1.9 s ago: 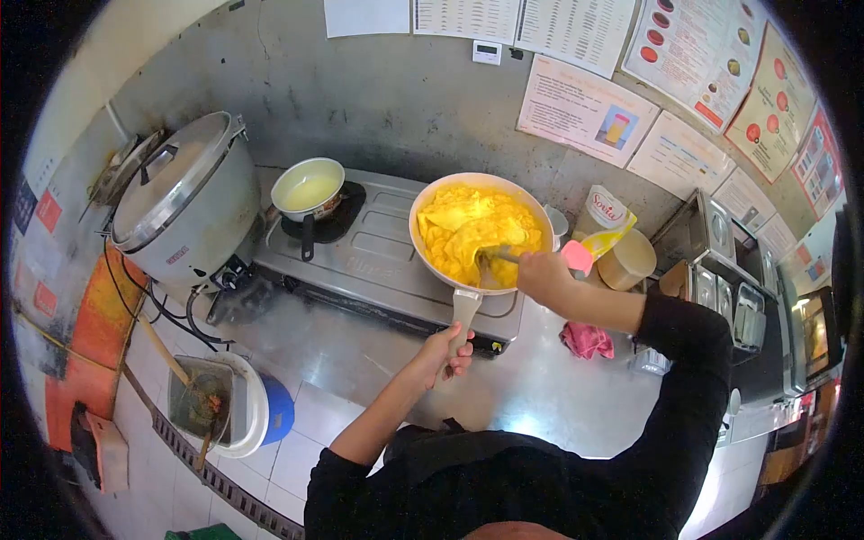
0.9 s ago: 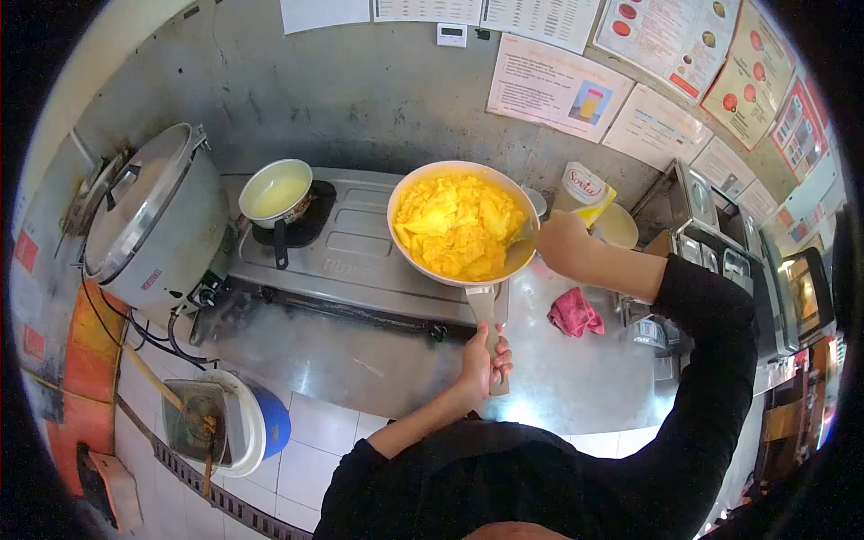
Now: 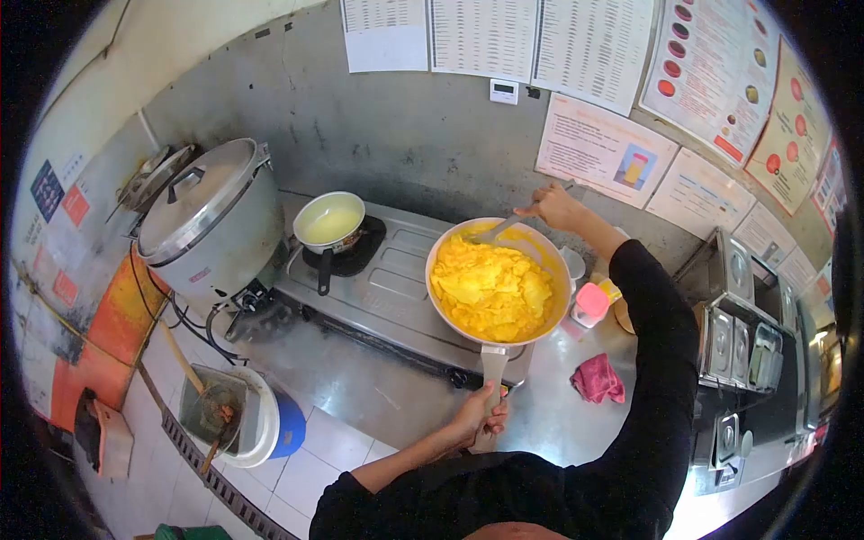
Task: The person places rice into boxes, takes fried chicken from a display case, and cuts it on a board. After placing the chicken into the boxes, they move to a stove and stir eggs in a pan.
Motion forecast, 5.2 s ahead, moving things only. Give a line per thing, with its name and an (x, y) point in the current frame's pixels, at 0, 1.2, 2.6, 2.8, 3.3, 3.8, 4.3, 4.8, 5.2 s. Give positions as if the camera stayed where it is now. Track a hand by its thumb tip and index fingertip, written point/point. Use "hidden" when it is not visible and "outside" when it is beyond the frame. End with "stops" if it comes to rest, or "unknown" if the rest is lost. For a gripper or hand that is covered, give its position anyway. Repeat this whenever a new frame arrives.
grey slotted spatula: (513, 220) (570, 305) (504, 274) (537, 298) (555, 233) (570, 293) (518, 319) (523, 296) (551, 303)
left hand: (489, 380)/(505, 394) (496, 380)/(510, 392) (506, 376)/(518, 394) stops
right hand: (543, 215)/(519, 214) (609, 319)/(616, 310) (542, 270)/(518, 271) (584, 286)/(556, 287) (587, 236)/(578, 229) (585, 289)/(593, 292) (519, 326)/(529, 334) (533, 301)/(532, 313) (567, 310)/(561, 322)

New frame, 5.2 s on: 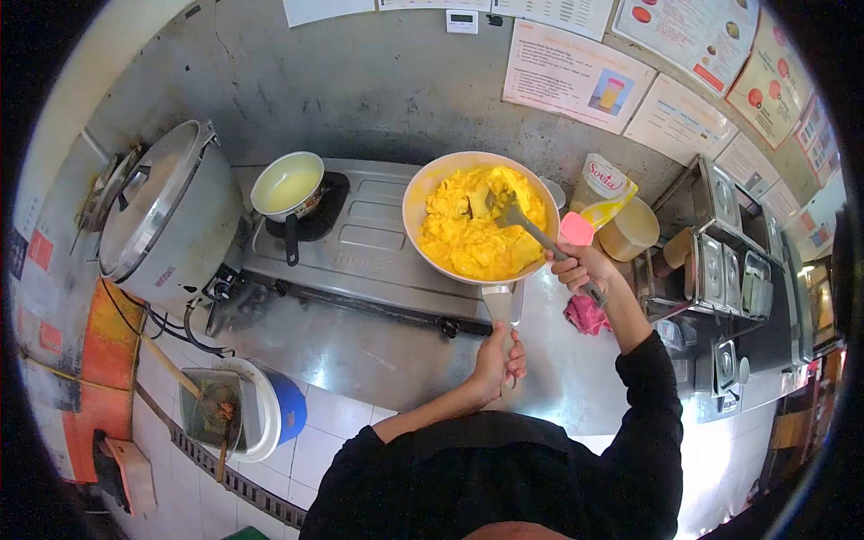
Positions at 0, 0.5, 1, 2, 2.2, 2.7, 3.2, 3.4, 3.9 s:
grey slotted spatula: (540, 236) (563, 261) (569, 200) (549, 218) (527, 265) (508, 198) (560, 217) (534, 214) (549, 187)
left hand: (500, 321)/(516, 337) (497, 320)/(514, 336) (499, 319)/(515, 336) (498, 320)/(514, 336) (498, 320)/(511, 336) (491, 317)/(506, 333) (485, 314)/(499, 331) (484, 314)/(498, 332) (475, 315)/(489, 334)
right hand: (558, 242)/(553, 255) (578, 271)/(569, 284) (600, 222)/(587, 203) (591, 222)/(581, 212) (560, 265)/(546, 254) (539, 201)/(530, 197) (593, 214)/(574, 210) (557, 218)/(538, 210) (585, 196)/(570, 181)

